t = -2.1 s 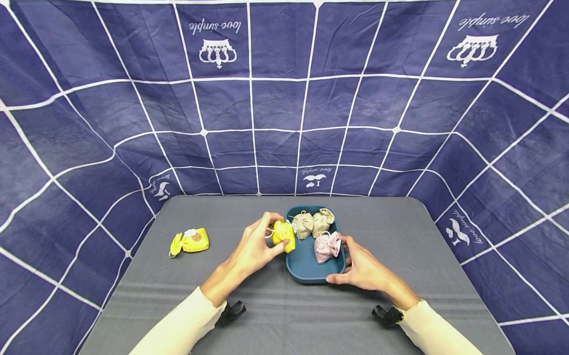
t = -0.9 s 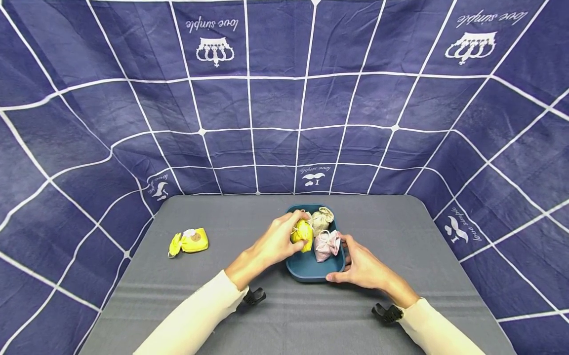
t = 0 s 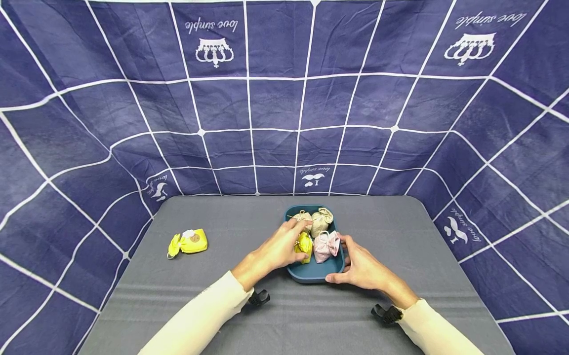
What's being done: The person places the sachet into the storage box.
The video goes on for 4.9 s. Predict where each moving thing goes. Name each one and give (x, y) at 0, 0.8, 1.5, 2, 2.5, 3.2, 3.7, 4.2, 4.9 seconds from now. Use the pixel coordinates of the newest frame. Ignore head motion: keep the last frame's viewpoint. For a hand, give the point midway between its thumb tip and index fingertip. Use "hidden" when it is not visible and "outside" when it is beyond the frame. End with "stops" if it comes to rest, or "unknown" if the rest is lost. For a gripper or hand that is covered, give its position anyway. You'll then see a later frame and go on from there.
left hand: (308, 242) (289, 239) (255, 235) (228, 232) (210, 233) (196, 241) (191, 242) (191, 242) (193, 237)

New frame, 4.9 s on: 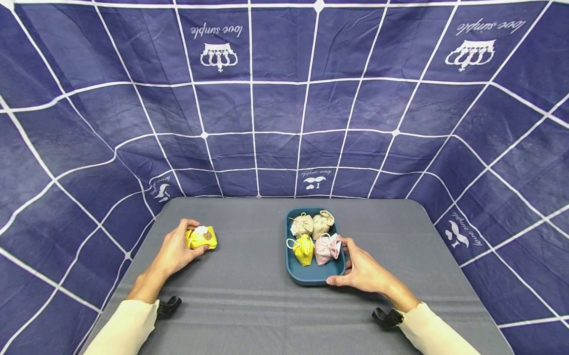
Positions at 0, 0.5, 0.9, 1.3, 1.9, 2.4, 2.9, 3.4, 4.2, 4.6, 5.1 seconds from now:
yellow drawstring sachet: (201, 238) (209, 236) (217, 234) (224, 234) (229, 235) (240, 237) (251, 239) (268, 245) (289, 250) (301, 252) (309, 255)
left hand: (195, 238) (205, 238) (211, 237) (219, 236) (225, 237) (234, 240) (246, 242) (263, 246) (287, 250) (296, 253) (305, 255)

